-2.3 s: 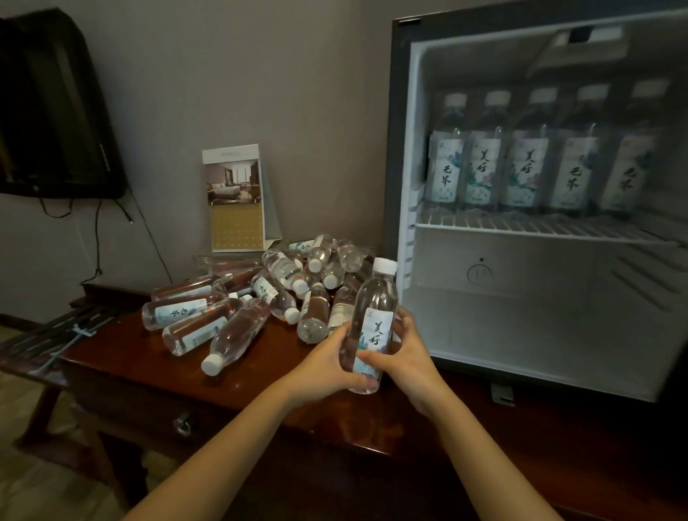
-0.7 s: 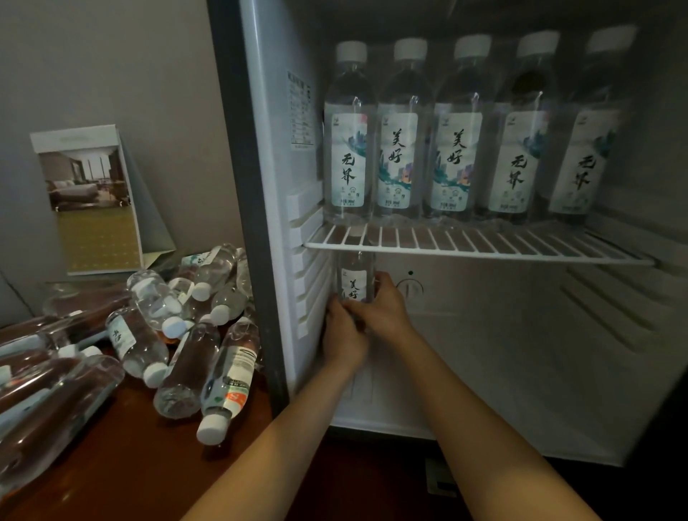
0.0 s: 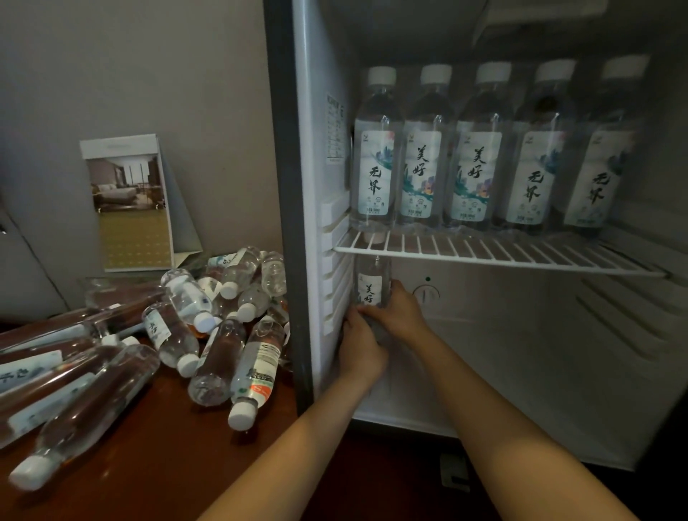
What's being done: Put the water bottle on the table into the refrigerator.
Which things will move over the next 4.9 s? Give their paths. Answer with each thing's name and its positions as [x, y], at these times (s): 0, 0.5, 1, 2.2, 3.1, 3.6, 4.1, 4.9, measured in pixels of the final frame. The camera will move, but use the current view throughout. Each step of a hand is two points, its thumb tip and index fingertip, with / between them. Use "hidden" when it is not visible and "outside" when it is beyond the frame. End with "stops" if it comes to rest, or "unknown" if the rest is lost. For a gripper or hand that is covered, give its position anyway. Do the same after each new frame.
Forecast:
clear water bottle with white cap: [258, 367] [258, 367] [251, 369] [231, 431] [195, 432] [301, 420] [424, 378] [418, 320]
left hand: [376, 337]/[361, 303] [376, 394]/[369, 352] [261, 423]/[253, 394] [257, 360]/[240, 366] [178, 445]/[204, 407] [289, 426]/[308, 404] [426, 391]/[427, 349] [414, 321]/[408, 299]
right hand: [357, 307]/[381, 286] [392, 326]/[391, 324] [277, 406]/[268, 417] [199, 490]/[232, 396] [176, 475]/[209, 410] [279, 456]/[301, 396] [400, 410]/[422, 356] [402, 339]/[422, 304]

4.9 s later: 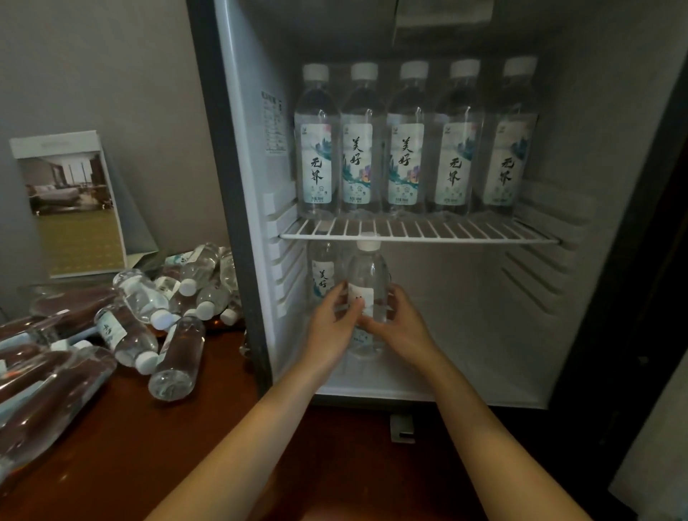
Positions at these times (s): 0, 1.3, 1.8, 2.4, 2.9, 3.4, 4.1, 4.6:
clear water bottle with white cap: [367, 299] [359, 276] stops
clear water bottle with white cap: [178, 358] [178, 358] [178, 358] [178, 358] [172, 358] [181, 364] [184, 376] [153, 400]
left hand: [362, 299]/[357, 281] [338, 334]/[346, 292] [339, 326]/[349, 286] [233, 387]/[247, 388] [130, 367]/[136, 353] [139, 377]/[139, 351] [163, 360]/[143, 338] [143, 373]/[149, 354]
right hand: [353, 317]/[371, 285] [352, 287]/[368, 265] [358, 280]/[387, 264] [245, 367]/[250, 380] [168, 342]/[201, 339] [155, 376]/[204, 351] [172, 398]/[203, 351] [160, 441]/[192, 365]

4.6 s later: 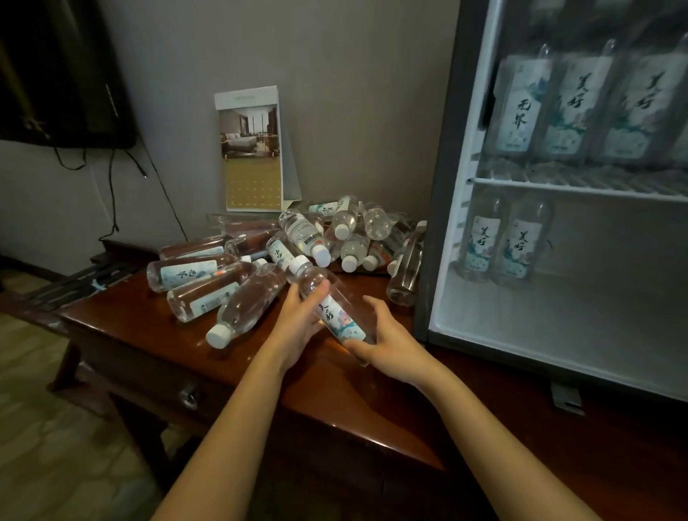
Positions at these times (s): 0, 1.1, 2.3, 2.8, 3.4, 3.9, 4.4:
clear water bottle with white cap: [333, 309] [491, 326] [595, 266] [578, 251] [568, 242] stops
left hand: [332, 284]/[326, 274] [504, 325]/[493, 287] [587, 285]/[583, 260] [550, 267]/[561, 257] [557, 264]/[555, 250] [528, 275]/[540, 264] [423, 322]/[436, 328]
right hand: [341, 342]/[361, 290] [474, 373]/[498, 333] [565, 295]/[584, 277] [548, 276]/[577, 259] [542, 267]/[565, 248] [553, 260]/[564, 253] [425, 285]/[420, 300]

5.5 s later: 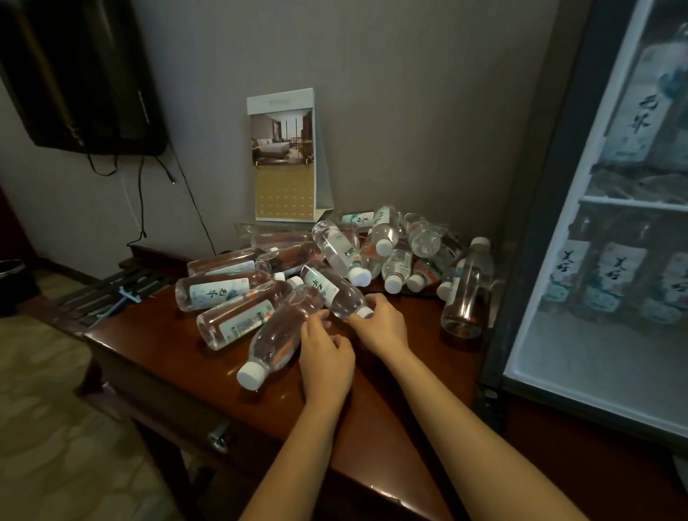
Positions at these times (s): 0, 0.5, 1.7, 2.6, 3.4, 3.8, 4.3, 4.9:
clear water bottle with white cap: [335, 292] [369, 327] [599, 401] outside outside outside outside outside
left hand: [335, 336]/[328, 310] [346, 346]/[335, 307] [631, 480]/[587, 408] outside outside outside outside outside
right hand: [346, 313]/[361, 301] [393, 343]/[401, 324] [641, 389]/[645, 350] outside outside outside outside outside

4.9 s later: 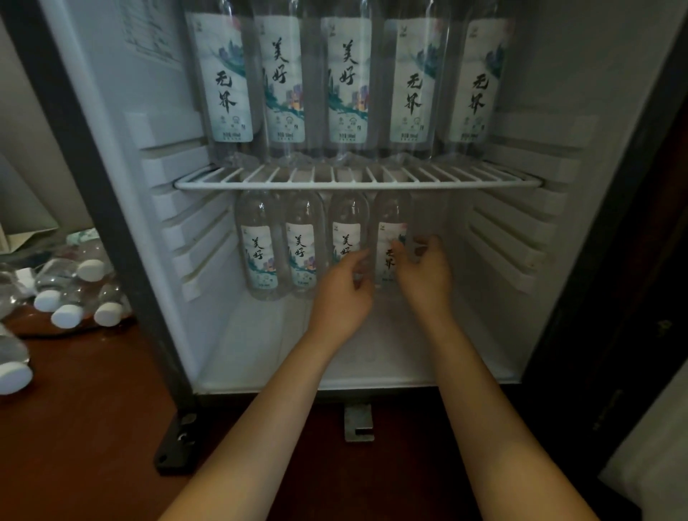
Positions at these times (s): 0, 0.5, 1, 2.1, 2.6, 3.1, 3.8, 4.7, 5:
clear water bottle with white cap: outside outside outside outside outside [118, 415] [381, 303] [430, 258] [433, 250]
left hand: [363, 275]/[367, 248] [285, 315]/[298, 299] outside outside outside [42, 372]/[69, 352] [394, 330]/[377, 276] [399, 298]/[403, 263] [403, 293]/[407, 248]
right hand: [395, 241]/[413, 238] [316, 294]/[307, 296] [74, 387]/[53, 406] outside outside outside/[87, 429] [363, 365]/[392, 295] [416, 290]/[441, 260] [419, 282]/[439, 253]

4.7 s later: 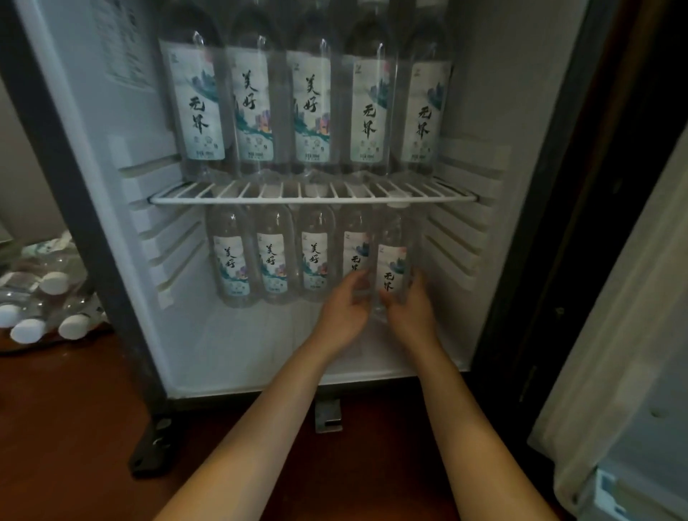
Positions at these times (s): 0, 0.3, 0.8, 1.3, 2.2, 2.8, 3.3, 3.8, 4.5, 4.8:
clear water bottle with white cap: [101, 329] [101, 329] [101, 329] [101, 329] [101, 329] [120, 297] [115, 316] [83, 330] outside outside
left hand: [364, 301]/[367, 268] [368, 296]/[371, 254] [378, 291]/[384, 243] [360, 296]/[374, 250] [30, 416]/[54, 394] [98, 331]/[117, 341] [107, 344]/[114, 361] [75, 327]/[99, 334] outside outside/[10, 390]
right hand: [380, 293]/[402, 264] [383, 286]/[400, 258] [383, 269]/[399, 249] [396, 281]/[404, 266] [84, 409]/[68, 419] [88, 328]/[152, 296] [104, 329]/[166, 307] [72, 367]/[134, 318] outside outside

